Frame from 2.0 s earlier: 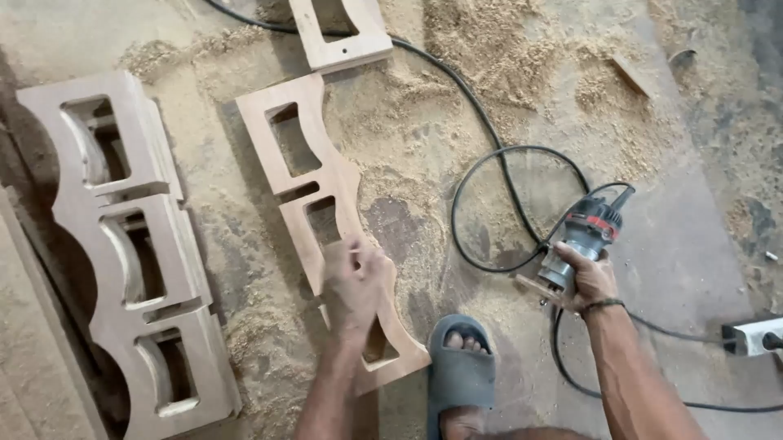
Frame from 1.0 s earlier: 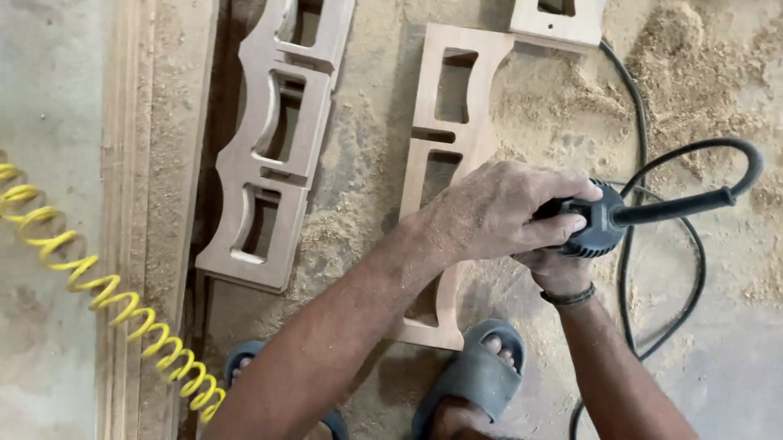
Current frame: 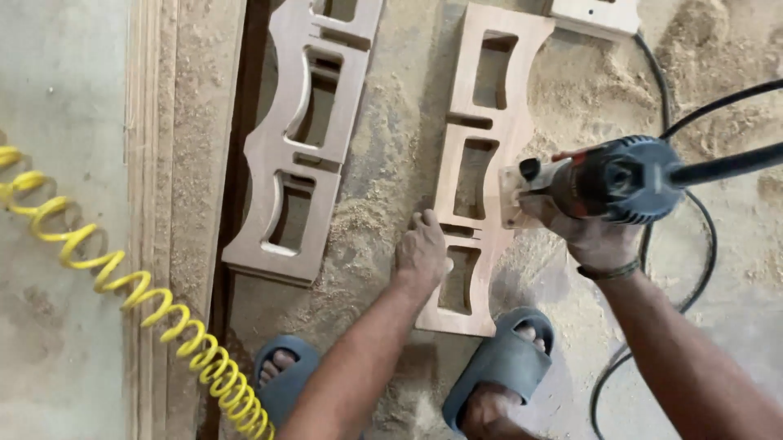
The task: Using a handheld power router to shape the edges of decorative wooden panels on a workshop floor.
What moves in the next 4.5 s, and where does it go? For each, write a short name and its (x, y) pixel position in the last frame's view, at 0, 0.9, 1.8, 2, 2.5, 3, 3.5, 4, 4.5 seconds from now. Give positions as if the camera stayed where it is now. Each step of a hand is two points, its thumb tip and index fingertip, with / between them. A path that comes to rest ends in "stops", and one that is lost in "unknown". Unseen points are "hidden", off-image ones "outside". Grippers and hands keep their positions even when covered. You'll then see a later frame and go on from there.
handheld power router: (602, 181) (635, 297) (669, 281) (644, 286) (584, 291) (577, 293) (556, 282) stops
scalloped wooden panel with three cutouts: (477, 178) (453, 172) (518, 92) (504, 98) (489, 113) (496, 128) stops
left hand: (433, 249)/(422, 215) (420, 240)/(403, 220) (487, 161)/(482, 123) (478, 176)/(473, 139) (464, 200)/(455, 160) (468, 196)/(455, 158) stops
right hand: (529, 203)/(563, 166) (570, 294)/(618, 257) (608, 277)/(662, 241) (574, 282)/(638, 248) (526, 292)/(576, 258) (528, 289)/(561, 253) (519, 286)/(551, 250) stops

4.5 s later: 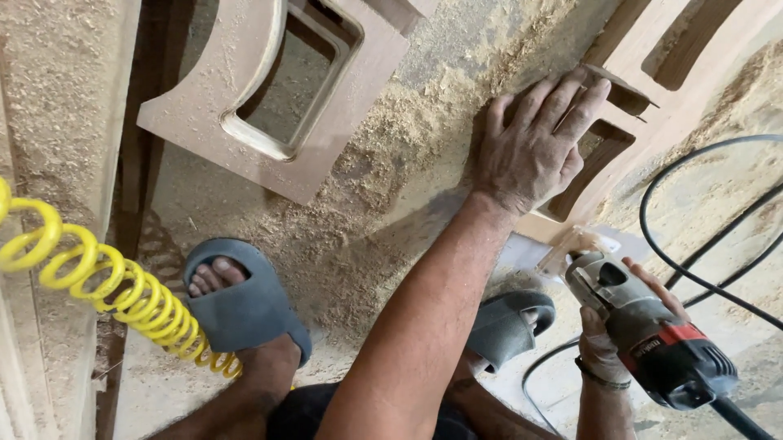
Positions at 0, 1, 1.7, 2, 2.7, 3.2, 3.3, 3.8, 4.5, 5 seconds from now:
handheld power router: (648, 330) (657, 323) (668, 313) (683, 311) (716, 264) (765, 220) (778, 216) outside outside outside
scalloped wooden panel with three cutouts: (675, 59) (677, 58) (690, 50) (709, 41) (736, 10) (724, 1) (724, 0) (715, 3) (721, 2) (713, 3)
left hand: (569, 140)/(602, 83) (571, 138)/(599, 85) (599, 131)/(604, 80) (600, 131)/(599, 71) (594, 137)/(600, 77) (566, 152)/(596, 80) (561, 156)/(596, 80) (553, 158)/(589, 81) (556, 156)/(600, 77) (596, 154)/(572, 80)
right hand: (591, 310)/(657, 281) (595, 304)/(663, 268) (604, 297)/(678, 261) (619, 291)/(691, 256) (634, 247)/(714, 195) (671, 176)/outside (679, 171)/outside (705, 155)/outside (741, 135)/outside outside

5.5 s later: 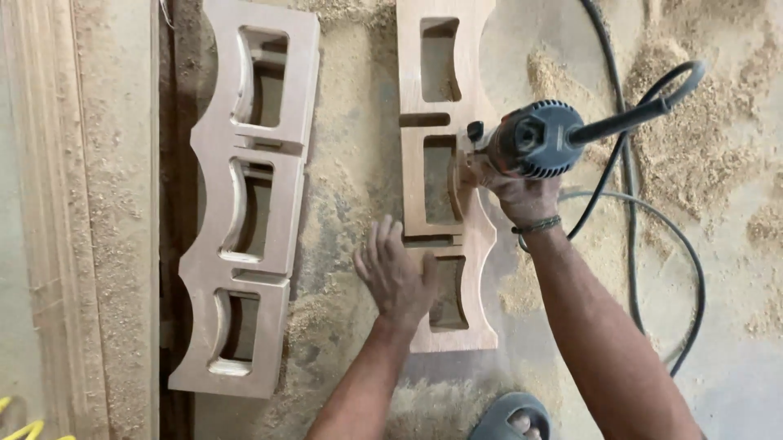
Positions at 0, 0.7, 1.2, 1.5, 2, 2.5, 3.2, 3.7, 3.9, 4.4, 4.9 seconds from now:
handheld power router: (531, 141) (543, 138) (559, 109) (555, 92) (548, 75) (545, 26) outside outside outside outside outside
scalloped wooden panel with three cutouts: (443, 178) (446, 178) (446, 177) (446, 176) (450, 174) (444, 161) (452, 171) (453, 170) stops
left hand: (429, 258)/(399, 223) (428, 193)/(397, 167) (429, 195)/(398, 166) (429, 196)/(399, 167) (428, 196)/(399, 167) (426, 184)/(394, 152) (438, 194)/(401, 169) (439, 195)/(403, 166) (439, 194)/(402, 165) (435, 187)/(403, 163) (439, 195)/(403, 165)
right hand: (520, 146)/(501, 120) (477, 152)/(517, 114) (493, 135)/(530, 99) (489, 121)/(521, 69) (490, 100)/(514, 54) (473, 56)/(508, 8) outside outside outside outside outside

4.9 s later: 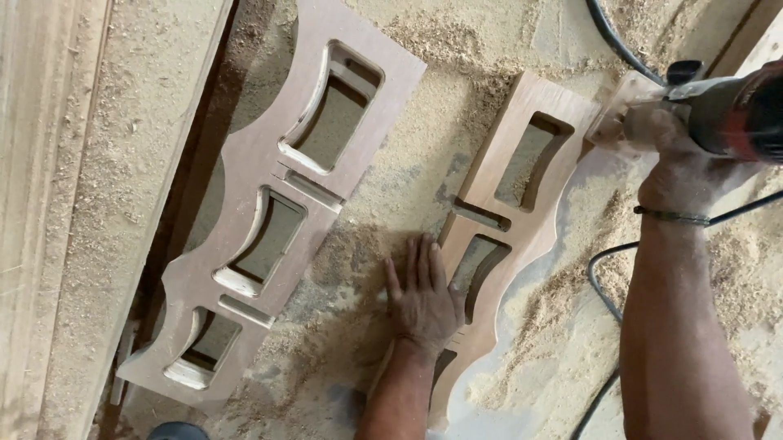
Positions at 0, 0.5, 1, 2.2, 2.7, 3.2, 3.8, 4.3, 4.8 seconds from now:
handheld power router: (728, 115) (748, 116) (652, 234) (576, 233) (567, 224) (589, 190) (629, 119) (649, 100) (658, 108)
right hand: (649, 111)/(748, 87) (655, 107)/(755, 95) (557, 224)/(644, 192) (494, 224)/(547, 183) (485, 206)/(549, 172) (499, 182)/(569, 135) (531, 119)/(589, 80) (642, 90)/(637, 84) (588, 122)/(656, 82)

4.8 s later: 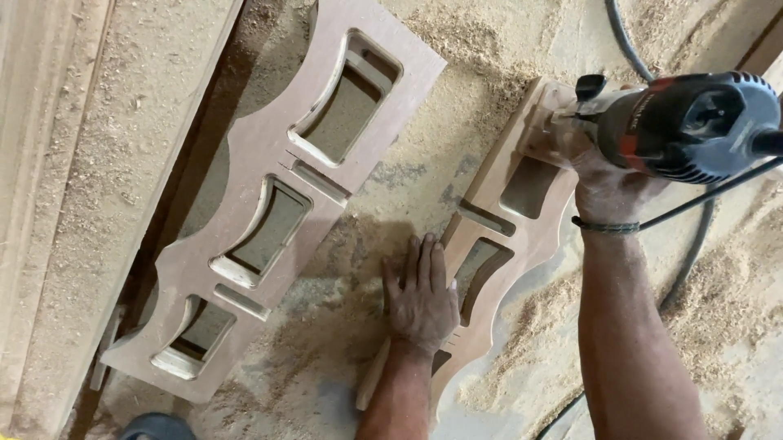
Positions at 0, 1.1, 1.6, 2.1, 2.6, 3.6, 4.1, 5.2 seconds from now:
handheld power router: (675, 127) (688, 158) (636, 200) (617, 239) (609, 253) (570, 236) (633, 143) (689, 144)
right hand: (604, 135)/(676, 101) (627, 172)/(670, 143) (612, 169)/(545, 178) (571, 202)/(608, 217) (528, 231)/(598, 203) (499, 223)/(545, 183) (623, 156)/(603, 123) (589, 131)/(648, 128)

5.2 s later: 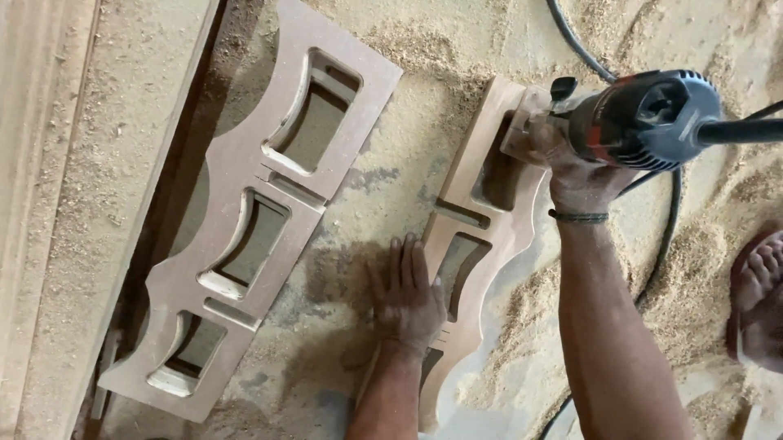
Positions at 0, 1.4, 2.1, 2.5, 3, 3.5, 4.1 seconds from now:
handheld power router: (634, 121) (573, 219) (518, 330) (482, 327) (468, 348) (457, 359) (479, 308)
scalloped wooden panel with three cutouts: (462, 266) (462, 269) (451, 292) (435, 315) (442, 308) (439, 306) (439, 301)
left hand: (437, 275)/(417, 245) (432, 282)/(415, 243) (395, 370)/(373, 344) (392, 385)/(368, 344) (393, 375)/(371, 340) stops
right hand: (544, 120)/(595, 111) (507, 205)/(540, 192) (449, 318)/(483, 317) (426, 320)/(461, 311) (409, 338)/(449, 312) (396, 341)/(445, 317) (402, 338)/(453, 304)

